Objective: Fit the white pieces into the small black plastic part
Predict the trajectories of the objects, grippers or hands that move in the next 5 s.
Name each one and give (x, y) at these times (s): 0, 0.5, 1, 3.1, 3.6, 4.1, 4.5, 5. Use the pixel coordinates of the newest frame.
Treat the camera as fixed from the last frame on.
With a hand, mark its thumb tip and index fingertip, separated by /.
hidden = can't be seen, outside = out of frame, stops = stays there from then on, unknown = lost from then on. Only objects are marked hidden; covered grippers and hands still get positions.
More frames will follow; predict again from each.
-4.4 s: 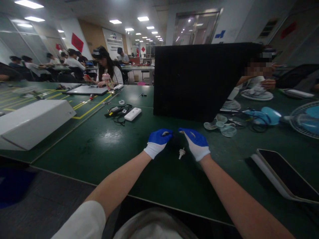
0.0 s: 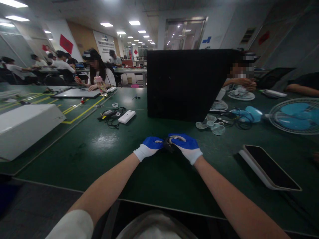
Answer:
small black plastic housing: (168, 145) (169, 145) (168, 145) (123, 132) (113, 136) (118, 137) (126, 135) (181, 148)
white plastic stem piece: (170, 141) (171, 141) (172, 139) (127, 126) (117, 137) hidden hidden hidden
left hand: (164, 146)/(165, 145) (162, 144)/(164, 144) (162, 144)/(164, 144) (122, 133)/(121, 131) (109, 136)/(110, 130) (123, 136)/(119, 126) (131, 135)/(125, 125) (188, 152)/(187, 139)
right hand: (173, 140)/(171, 137) (174, 140)/(172, 137) (171, 140)/(176, 132) (205, 127)/(189, 129) stops

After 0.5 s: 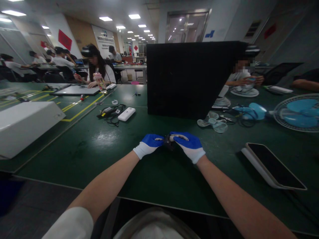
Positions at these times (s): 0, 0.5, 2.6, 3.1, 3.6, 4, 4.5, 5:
small black plastic housing: (169, 143) (168, 142) (123, 130) (112, 133) (117, 135) (126, 132) (182, 146) (168, 134)
white plastic stem piece: (171, 138) (173, 137) (126, 123) (116, 134) hidden hidden hidden (174, 151)
left hand: (163, 142)/(164, 141) (163, 142)/(164, 141) (122, 130)/(121, 129) (109, 134)/(109, 127) (123, 133)/(119, 123) (131, 133)/(125, 122) (189, 150)/(188, 136) (169, 127)/(168, 122)
right hand: (175, 138)/(173, 134) (172, 138)/(177, 129) (207, 124)/(190, 126) (206, 123)/(190, 126) (206, 123)/(190, 126) (205, 123)/(190, 126) (204, 124)/(188, 127) (179, 136)/(180, 125)

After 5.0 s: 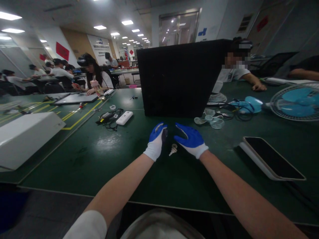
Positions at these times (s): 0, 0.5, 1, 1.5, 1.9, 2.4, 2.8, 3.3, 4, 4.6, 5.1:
small black plastic housing: (165, 135) (168, 138) (157, 129) (163, 136) (165, 141) (167, 142) (167, 142) (161, 133) (166, 138) (168, 143) (169, 141)
white plastic stem piece: (173, 149) (173, 149) (173, 149) (173, 149) (173, 149) (173, 149) (173, 149) (173, 149) (182, 139) (169, 138) (172, 135)
small white round disc: hidden hidden (174, 146) (175, 137) hidden hidden hidden (161, 133) (165, 139) (167, 143) (168, 142)
left hand: (165, 128)/(165, 123) (162, 140)/(166, 136) (152, 133)/(154, 132) (156, 139)/(159, 137) (160, 142)/(165, 142) (162, 143)/(165, 142) (162, 144)/(165, 143) (155, 136)/(158, 134) (159, 140)/(162, 138) (162, 143)/(165, 143) (163, 143)/(166, 142)
right hand: (176, 136)/(176, 125) (169, 144)/(169, 128) (176, 143)/(175, 139) (177, 138)/(176, 138) (170, 140)/(169, 141) (172, 139)/(171, 137) (170, 142)/(171, 130) (179, 139)/(173, 137) (182, 133)/(183, 137) (174, 137)/(173, 135) (177, 136)/(176, 135)

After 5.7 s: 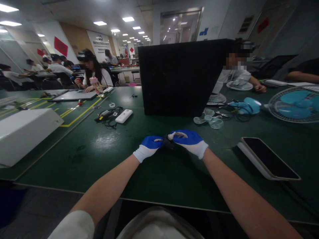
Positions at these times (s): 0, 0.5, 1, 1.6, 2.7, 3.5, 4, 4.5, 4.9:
small black plastic housing: (168, 143) (167, 141) (165, 141) (122, 132) (119, 140) (149, 139) (165, 137) stops
white plastic stem piece: (171, 136) (169, 135) (168, 135) (123, 128) (125, 144) (151, 136) (169, 134) stops
left hand: (162, 143)/(165, 142) (161, 142)/(163, 140) (159, 141)/(161, 139) (121, 134)/(121, 130) (115, 135)/(117, 127) (153, 142)/(152, 128) (170, 141)/(169, 128) (159, 129)/(160, 128) (158, 129)/(160, 129)
right hand: (176, 139)/(174, 135) (207, 119)/(191, 126) unknown

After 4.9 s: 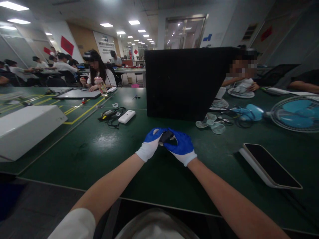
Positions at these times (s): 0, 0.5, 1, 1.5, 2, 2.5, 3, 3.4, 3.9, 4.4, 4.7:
small black plastic housing: (165, 137) (164, 139) (167, 141) (154, 129) (157, 132) (160, 140) (163, 142) (164, 143) (156, 134) (160, 138) (164, 143)
white plastic stem piece: (172, 138) hidden hidden hidden hidden hidden hidden hidden (172, 138) (185, 133) (174, 135)
small white round disc: (161, 144) (161, 144) (161, 144) (161, 144) (161, 145) (164, 141) (161, 138) (159, 136) (156, 133) (160, 138) (164, 143)
left hand: (161, 131)/(163, 131) (158, 137)/(163, 131) (160, 144)/(164, 142) (148, 133)/(150, 130) (150, 135)/(152, 132) (156, 141)/(158, 141) (157, 143)/(161, 143) (159, 144)/(162, 144) (150, 137)/(152, 135) (154, 140)/(157, 140) (158, 143)/(160, 144)
right hand: (164, 143)/(168, 130) (162, 147)/(163, 133) (170, 141)/(166, 129) (168, 142)/(165, 135) (159, 147)/(160, 142) (167, 139)/(165, 138) (168, 141)/(167, 141) (171, 138)/(172, 136) (172, 139)/(170, 132) (182, 135)/(181, 132) (176, 138)/(173, 131)

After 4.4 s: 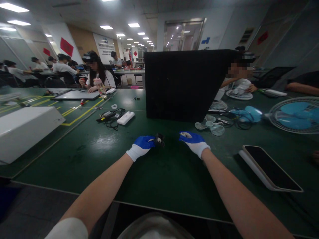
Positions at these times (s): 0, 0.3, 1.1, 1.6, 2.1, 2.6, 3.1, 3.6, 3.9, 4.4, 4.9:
small black plastic housing: (159, 140) (163, 144) (166, 150) (163, 144) (163, 144) (164, 144) (162, 143) (139, 135) (118, 137) (113, 139) (121, 138)
white plastic stem piece: (184, 135) (173, 137) (168, 145) (167, 138) (167, 138) (166, 138) (165, 137) (141, 131) (120, 132) (114, 144) hidden
small white round disc: (159, 139) (163, 144) hidden hidden hidden (163, 142) (162, 142) (139, 135) (118, 136) hidden hidden
left hand: (153, 142)/(156, 141) (157, 145)/(160, 145) (160, 150)/(162, 152) (161, 144)/(161, 147) (159, 144)/(160, 147) (158, 144)/(160, 146) (157, 144)/(159, 145) (138, 137)/(138, 136) (117, 139)/(117, 136) (111, 139)/(112, 135) (126, 142)/(123, 132)
right hand: (182, 137)/(180, 134) (176, 139)/(172, 133) (171, 144)/(168, 144) (178, 136)/(176, 134) unknown

